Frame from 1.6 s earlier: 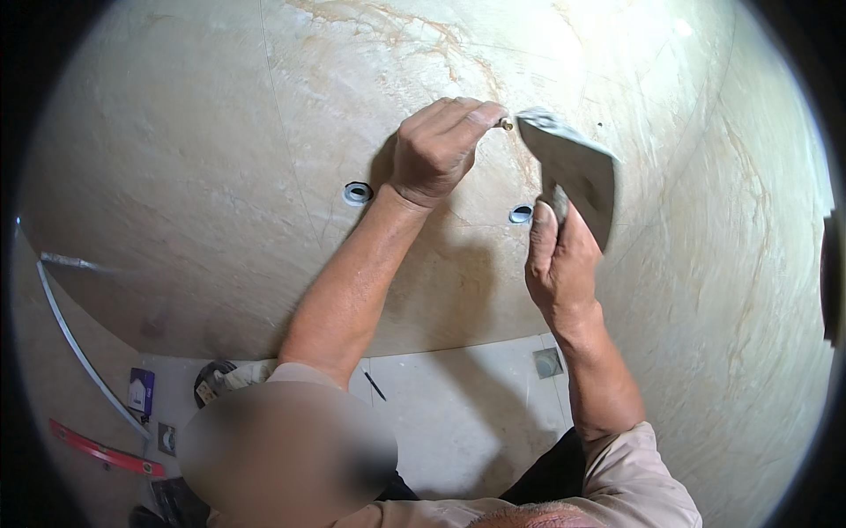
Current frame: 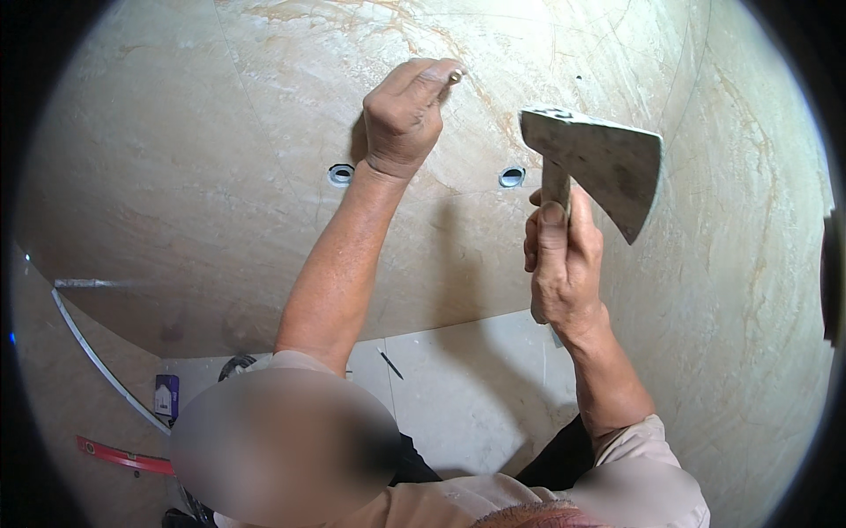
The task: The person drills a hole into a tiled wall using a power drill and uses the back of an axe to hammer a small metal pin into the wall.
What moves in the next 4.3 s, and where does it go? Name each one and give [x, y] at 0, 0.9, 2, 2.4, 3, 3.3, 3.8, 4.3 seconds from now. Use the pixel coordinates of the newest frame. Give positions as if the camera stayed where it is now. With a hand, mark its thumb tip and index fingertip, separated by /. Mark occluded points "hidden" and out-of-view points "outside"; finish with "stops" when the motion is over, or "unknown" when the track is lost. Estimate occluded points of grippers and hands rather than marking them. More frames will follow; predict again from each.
axe with wooden handle: [568, 165] [594, 113] [615, 92] [603, 82] [656, 116] [602, 129] [582, 116] [566, 113]
small metal pin: [453, 77] [493, 67] [512, 61] [521, 65] [456, 38] [445, 37] [458, 49] [507, 72]
left hand: [434, 73]/[456, 62] [487, 60]/[491, 54] [500, 63]/[507, 51] [503, 60]/[513, 51] [462, 46]/[467, 42] [450, 43]/[456, 40] [447, 49]/[459, 43] [488, 72]/[494, 68]
right hand: [548, 204]/[537, 200] [564, 151]/[563, 152] [566, 121]/[575, 113] [576, 128]/[580, 125] [603, 157]/[589, 167] [574, 165]/[564, 180] [546, 156]/[543, 149] [542, 142]/[542, 142]

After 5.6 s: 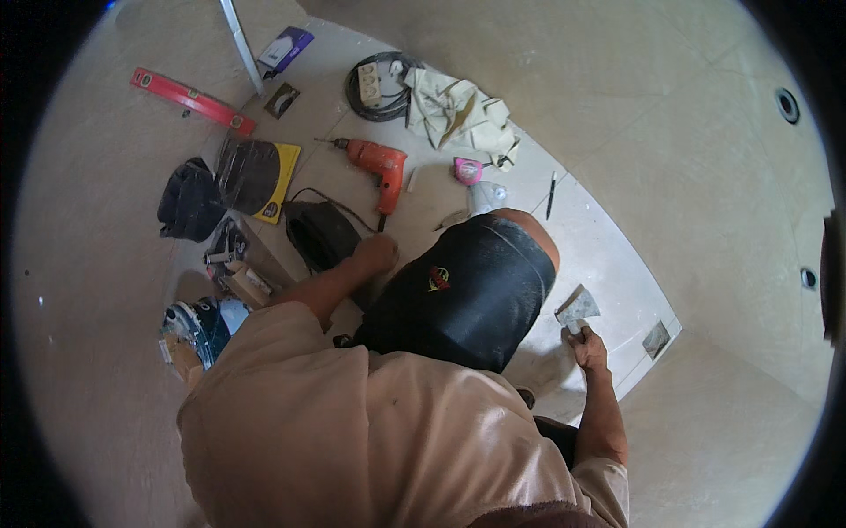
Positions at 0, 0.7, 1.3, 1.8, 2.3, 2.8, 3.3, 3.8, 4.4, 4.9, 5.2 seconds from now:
axe with wooden handle: [578, 317] [545, 377] stops
orange power drill: [378, 161] [311, 435] [345, 295] [569, 273] [571, 247] [523, 188] [362, 264] [406, 326] [421, 366] [444, 259] [450, 235]
T-shaped drill chuck key: [485, 164] [485, 164] [485, 164] [485, 164] [485, 164] [485, 164] [485, 164] [485, 164] [480, 129] [521, 191] [528, 175]
left hand: [393, 253]/[387, 250] [288, 417]/[286, 427] [336, 309]/[323, 216] [587, 250]/[570, 216] [575, 204]/[571, 189] [502, 78]/[526, 103] [341, 198]/[356, 218] [398, 324]/[404, 294] [419, 393]/[432, 341] [456, 188]/[483, 207] [443, 153]/[465, 180]
right hand: [569, 336]/[578, 327] [519, 346]/[518, 338] [360, 415]/[358, 332] [543, 344]/[553, 318] [558, 320]/[565, 291] [513, 245]/[541, 203] [445, 217]/[435, 195] [470, 146]/[473, 142] [492, 143]/[495, 135] [525, 190]/[518, 187] [531, 175]/[530, 178]

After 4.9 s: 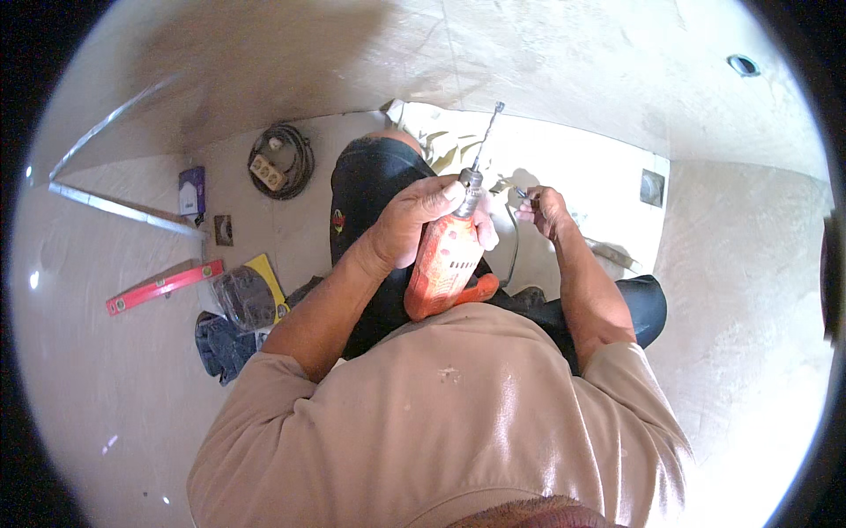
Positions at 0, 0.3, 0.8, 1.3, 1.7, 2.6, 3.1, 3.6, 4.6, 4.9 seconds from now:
orange power drill: [447, 261] [453, 237] [432, 186] [423, 185] [466, 209] [504, 244] [510, 251] [520, 261] [513, 258] [501, 241]
T-shaped drill chuck key: [524, 194] [530, 178] [477, 177] hidden hidden [548, 224] [551, 234] [564, 232] [560, 231] [557, 216]
left hand: [460, 191]/[487, 211] [447, 156]/[468, 183] [382, 94]/[430, 121] [358, 96]/[410, 118] [426, 113]/[453, 135] [529, 167]/[511, 188] [534, 168]/[518, 193] [554, 189]/[537, 214] [541, 177]/[530, 199] [483, 147]/[509, 168]
right hand: [527, 193]/[520, 190] [533, 178]/[533, 181] [511, 215]/[479, 180] [477, 241]/[458, 177] [501, 234]/[500, 197] [508, 265]/[523, 230] [508, 272]/[526, 239] [520, 264]/[532, 248] [519, 267]/[531, 250] [522, 280]/[525, 230]

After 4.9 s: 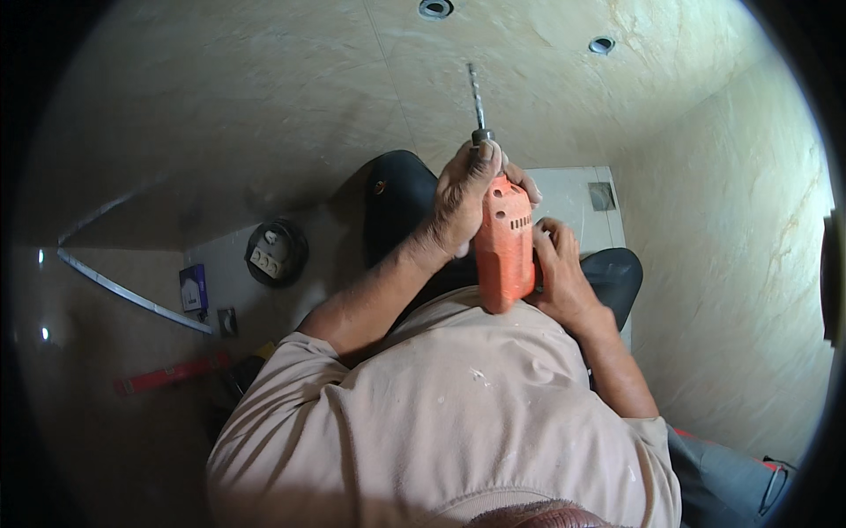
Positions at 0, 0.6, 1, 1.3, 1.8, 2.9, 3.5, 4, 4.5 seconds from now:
T-shaped drill chuck key: [560, 216] [548, 173] [546, 164] [551, 170] [569, 175] [547, 172] [549, 155] [524, 166] [515, 163]
left hand: [487, 147]/[513, 168] [500, 176]/[521, 180] [514, 177]/[531, 174] [518, 180]/[536, 174] [534, 180]/[552, 179] [521, 170]/[545, 192] [526, 148]/[542, 191] [504, 156]/[524, 190] [488, 154]/[518, 187]
right hand: [524, 279]/[527, 230] [546, 187]/[549, 166] [551, 179]/[563, 173] [557, 182]/[568, 176] [574, 182]/[580, 179] [556, 193]/[559, 181] [564, 173]/[561, 171] [530, 170]/[534, 165] [520, 166]/[520, 160]

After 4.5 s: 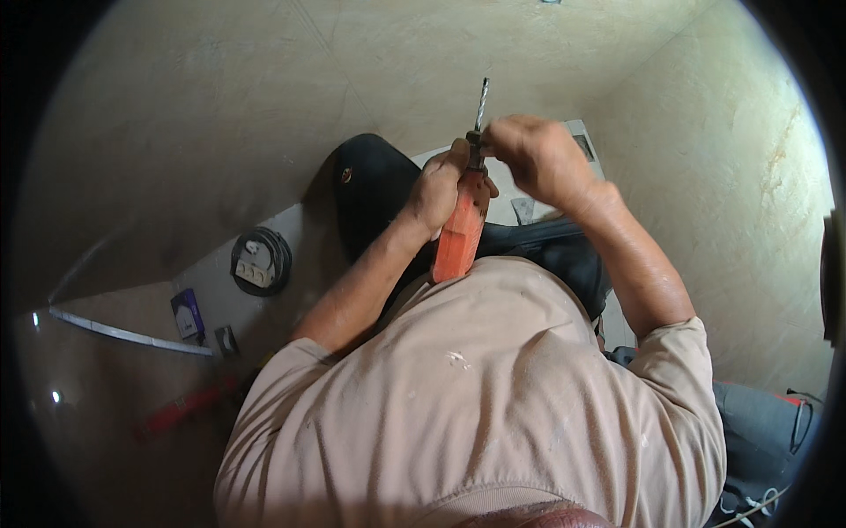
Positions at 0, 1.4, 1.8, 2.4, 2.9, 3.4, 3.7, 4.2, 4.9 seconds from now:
orange power drill: [461, 222] [450, 221] [455, 224] [455, 219] [443, 227] [433, 245] [457, 239] [462, 245] [461, 237]
left hand: [457, 131]/[489, 164] [445, 152]/[466, 162] [457, 149]/[482, 164] [454, 140]/[475, 164] [422, 152]/[447, 165] [397, 158]/[430, 159] [438, 152]/[474, 168] [450, 149]/[477, 169] [486, 198]/[483, 185]
right hand: [489, 143]/[488, 136] [483, 155]/[491, 151] [486, 169]/[495, 158] [476, 156]/[476, 145] [448, 164]/[443, 146] [419, 167]/[430, 160] [463, 171]/[467, 156] [461, 169]/[477, 163] [485, 164]/[491, 157]

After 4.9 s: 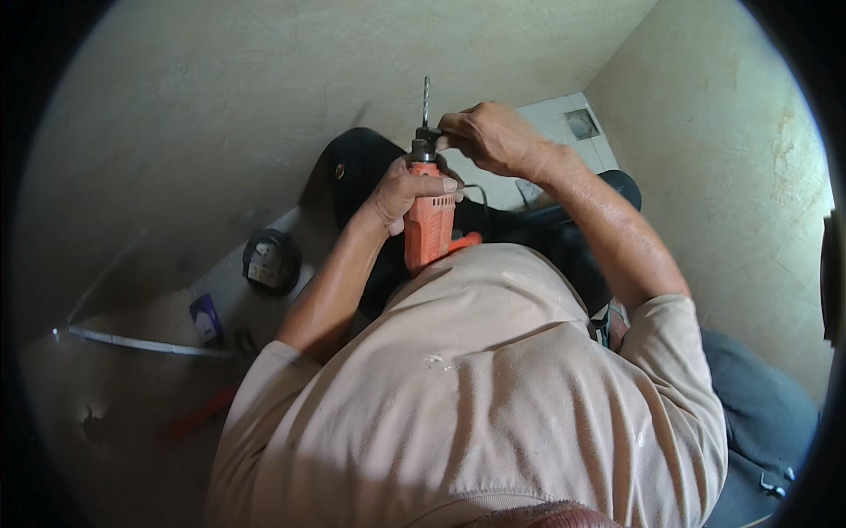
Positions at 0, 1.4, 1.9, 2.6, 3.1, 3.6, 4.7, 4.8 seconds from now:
orange power drill: [430, 218] [422, 218] [405, 226] [495, 180] [643, 80] [623, 35] outside outside
T-shaped drill chuck key: [438, 135] [447, 140] [514, 149] hidden hidden hidden [410, 47] [410, 47]
left hand: [448, 177]/[449, 164] [440, 210]/[448, 199] [393, 191]/[402, 178] [490, 105]/[496, 101] outside outside [758, 138]/[736, 54] [754, 124]/[735, 52]
right hand: [446, 143]/[452, 135] [450, 132]/[465, 152] [505, 141]/[505, 151] [505, 239]/[526, 167] [609, 150]/[653, 114] [605, 109]/[635, 76] [650, 125]/[666, 90] [650, 123]/[666, 90]

